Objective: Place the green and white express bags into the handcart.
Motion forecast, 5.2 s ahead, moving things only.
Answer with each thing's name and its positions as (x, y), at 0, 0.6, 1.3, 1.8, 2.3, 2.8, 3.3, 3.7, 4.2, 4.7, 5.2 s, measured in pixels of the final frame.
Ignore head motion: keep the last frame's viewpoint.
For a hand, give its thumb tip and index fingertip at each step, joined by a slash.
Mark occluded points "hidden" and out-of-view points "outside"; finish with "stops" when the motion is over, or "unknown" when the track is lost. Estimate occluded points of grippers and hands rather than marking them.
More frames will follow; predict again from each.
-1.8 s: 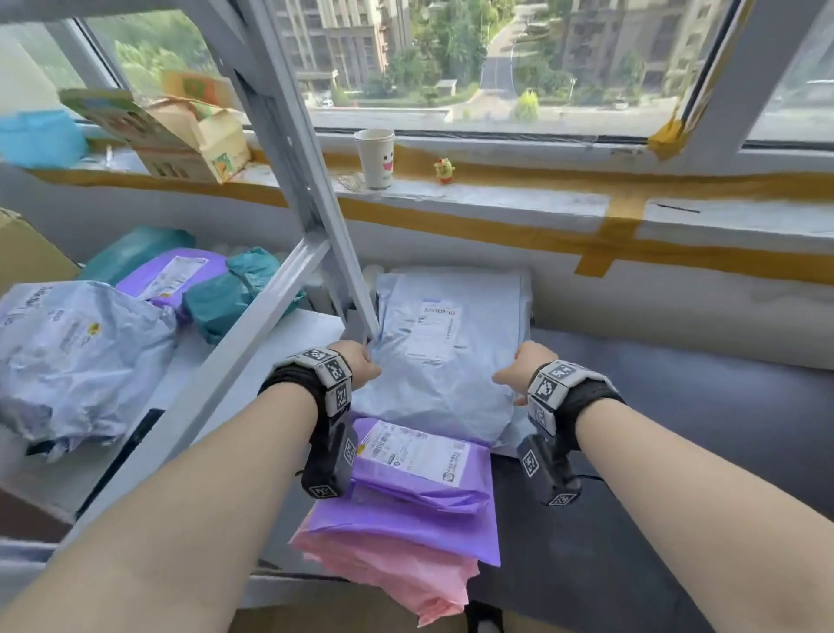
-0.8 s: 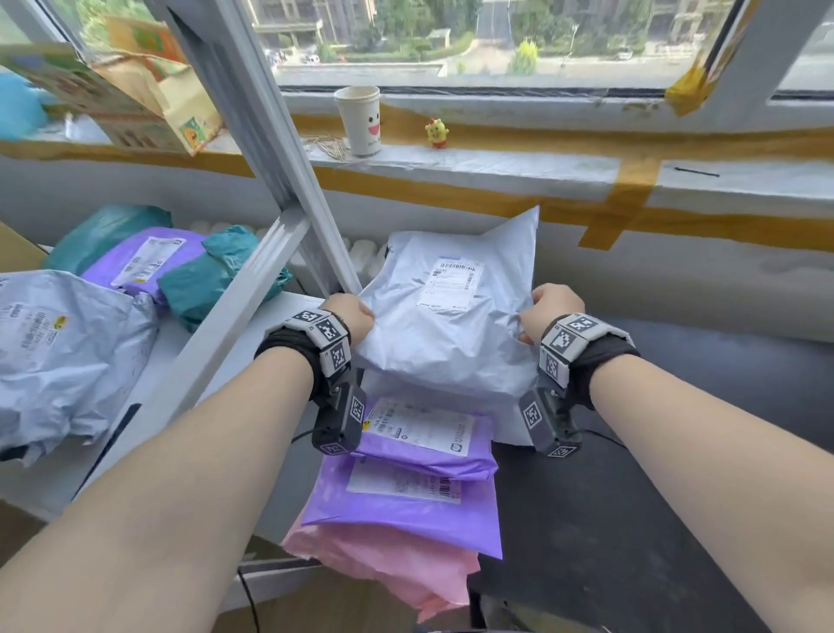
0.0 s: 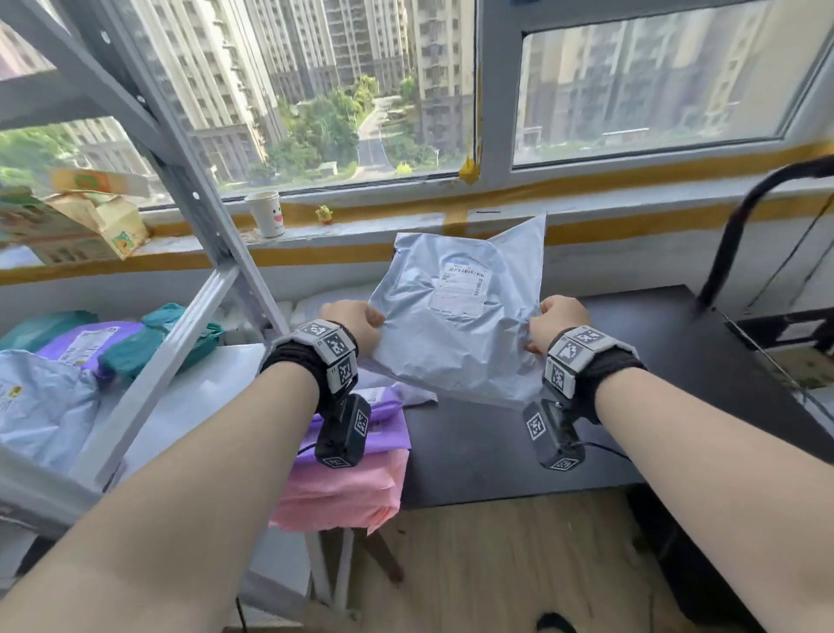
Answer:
white express bag: (459, 313) (788, 301) outside outside outside outside outside outside outside outside hidden
left hand: (370, 328)/(385, 316) (684, 294)/(692, 279) outside outside outside outside outside outside outside outside (663, 367)/(629, 328)
right hand: (535, 323)/(527, 328) outside outside outside outside outside outside outside outside outside (740, 371)/(716, 374)

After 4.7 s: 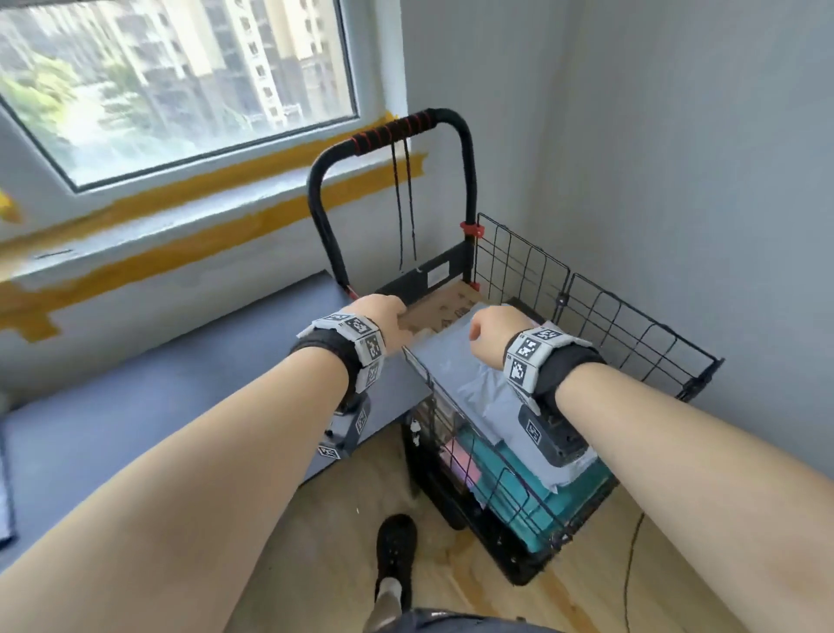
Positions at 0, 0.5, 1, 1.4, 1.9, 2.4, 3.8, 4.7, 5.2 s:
small purple express bag: hidden outside outside outside outside outside (163, 359) (183, 374) (333, 352)
flat purple express bag: hidden outside outside outside outside outside (166, 410) (167, 403) (296, 356)
thick pink express bag: hidden outside outside outside outside outside (163, 453) (162, 392) (162, 392)
flat pink express bag: hidden hidden outside outside outside outside (144, 475) hidden hidden
left hand: (414, 326)/(402, 304) (79, 457)/(62, 412) outside outside outside outside (112, 378)/(99, 377) (122, 393)/(152, 375) (262, 364)/(282, 323)
right hand: (482, 333)/(472, 336) (198, 410)/(198, 414) outside outside outside outside (172, 395)/(225, 363) (194, 405)/(253, 373) (317, 377)/(372, 365)

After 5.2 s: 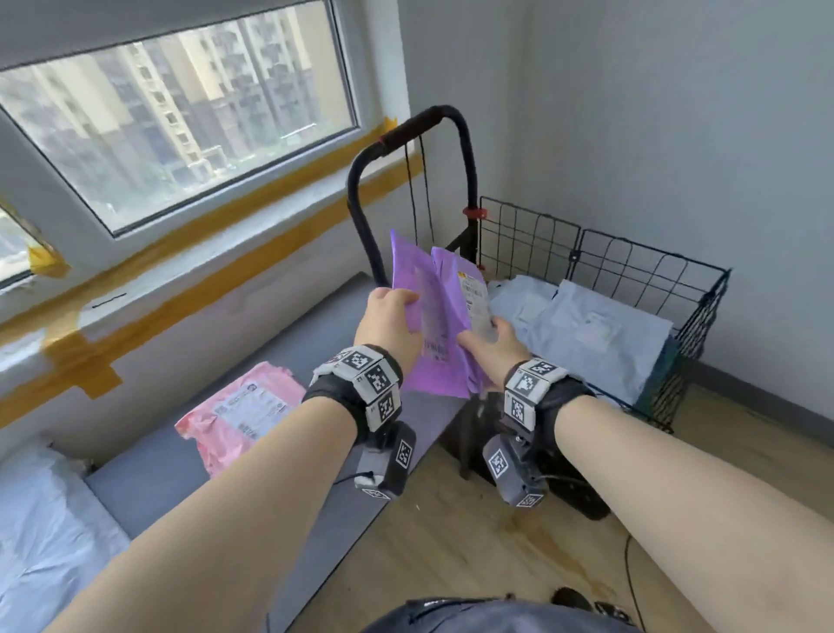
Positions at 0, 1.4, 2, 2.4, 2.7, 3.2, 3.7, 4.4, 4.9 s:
small purple express bag: (469, 303) (654, 322) (642, 324) (643, 331) (641, 333) (648, 325) stops
flat purple express bag: (425, 320) (603, 291) (588, 316) (585, 321) (583, 320) (582, 308) stops
left hand: (411, 326)/(413, 291) (584, 272)/(591, 265) (576, 312)/(575, 298) (592, 345)/(596, 322) (593, 344)/(596, 322) (587, 305)/(590, 295) (567, 258)/(567, 262) (420, 292)/(417, 293) (184, 438)/(189, 421)
right hand: (452, 332)/(480, 321) (624, 310)/(651, 333) (623, 333)/(663, 322) (615, 339)/(624, 330) (612, 340)/(621, 331) (619, 322)/(630, 310) (608, 276)/(608, 283) (480, 285)/(477, 289) (270, 412)/(281, 406)

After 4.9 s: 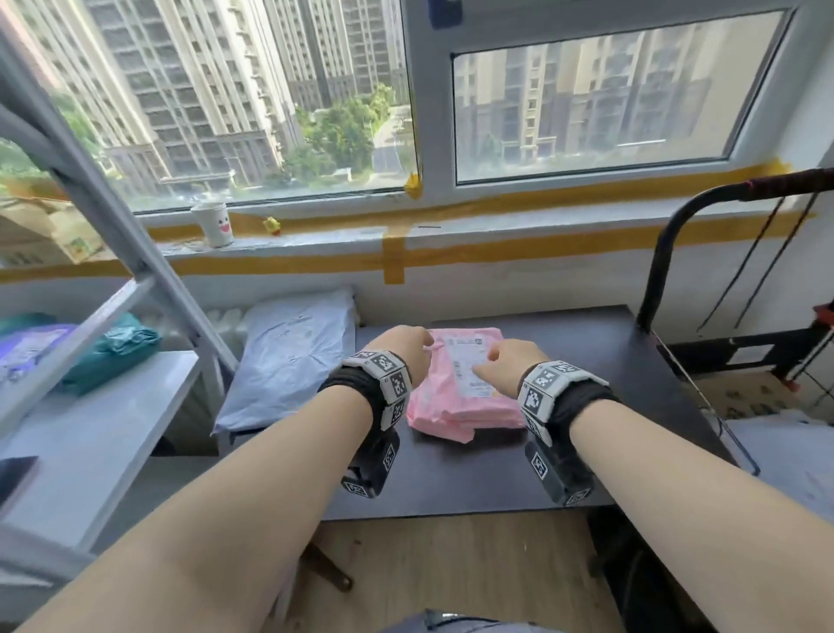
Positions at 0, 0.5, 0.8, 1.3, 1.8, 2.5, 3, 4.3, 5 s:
thick pink express bag: (469, 372) (463, 366) (474, 366) (511, 350) (529, 350) (735, 405) outside outside outside
flat pink express bag: (443, 411) (443, 411) (443, 411) (481, 395) (499, 387) (657, 383) outside outside (809, 588)
left hand: (423, 342)/(430, 334) (401, 366)/(406, 366) (414, 366)/(420, 365) (479, 393)/(458, 375) (480, 374)/(475, 381) (612, 358)/(608, 368) outside outside (802, 553)/outside
right hand: (480, 366)/(488, 368) (428, 395)/(483, 350) (452, 397)/(493, 350) (501, 377)/(534, 352) (520, 374)/(556, 355) (681, 421)/(777, 427) outside outside outside

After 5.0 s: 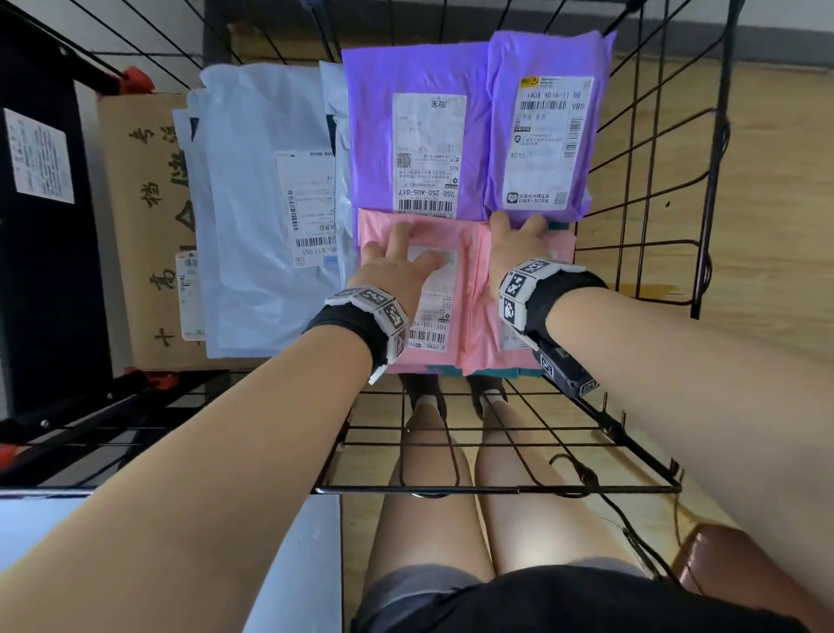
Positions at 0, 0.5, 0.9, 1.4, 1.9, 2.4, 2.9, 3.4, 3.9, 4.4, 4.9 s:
thick pink express bag: (521, 294) (529, 346) stops
flat pink express bag: (420, 290) (414, 315) stops
left hand: (395, 320)/(440, 258) (388, 302)/(404, 272) (351, 284)/(354, 265) outside outside outside outside outside outside outside outside
right hand: (506, 274)/(505, 230) (515, 275)/(509, 227) (474, 254)/(474, 242) (305, 563)/(344, 601) outside outside outside outside outside outside outside

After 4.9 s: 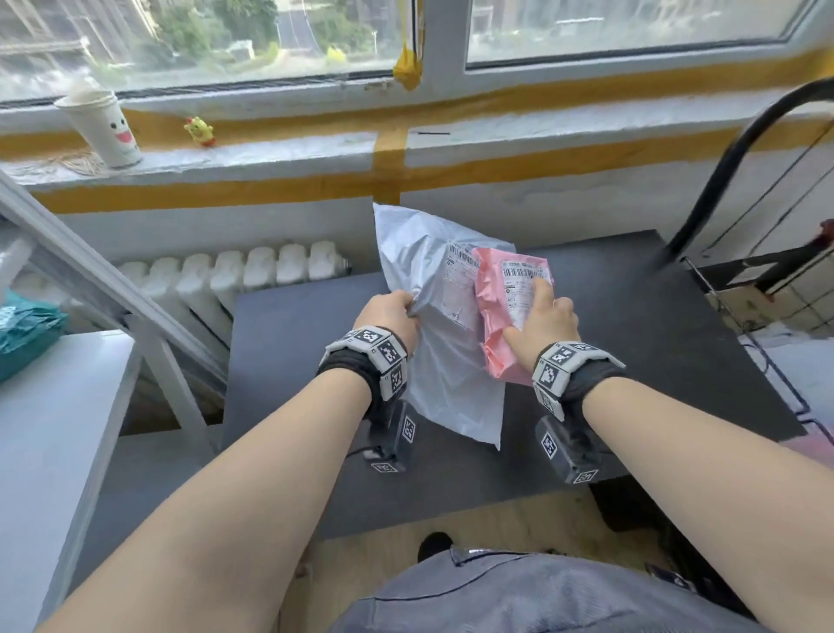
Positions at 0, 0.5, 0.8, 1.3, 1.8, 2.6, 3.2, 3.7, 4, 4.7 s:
large grey-white express bag: (446, 320) (664, 311) outside outside outside (804, 354) (794, 353) (810, 351) (812, 349) outside
small pink express bag: (513, 311) (756, 333) outside outside outside outside outside outside outside outside
left hand: (412, 313)/(413, 313) (649, 279)/(636, 283) outside outside outside (775, 371)/(785, 372) (811, 407)/(814, 416) outside outside outside
right hand: (508, 328)/(537, 282) (737, 347)/(807, 307) outside outside outside outside outside outside outside outside

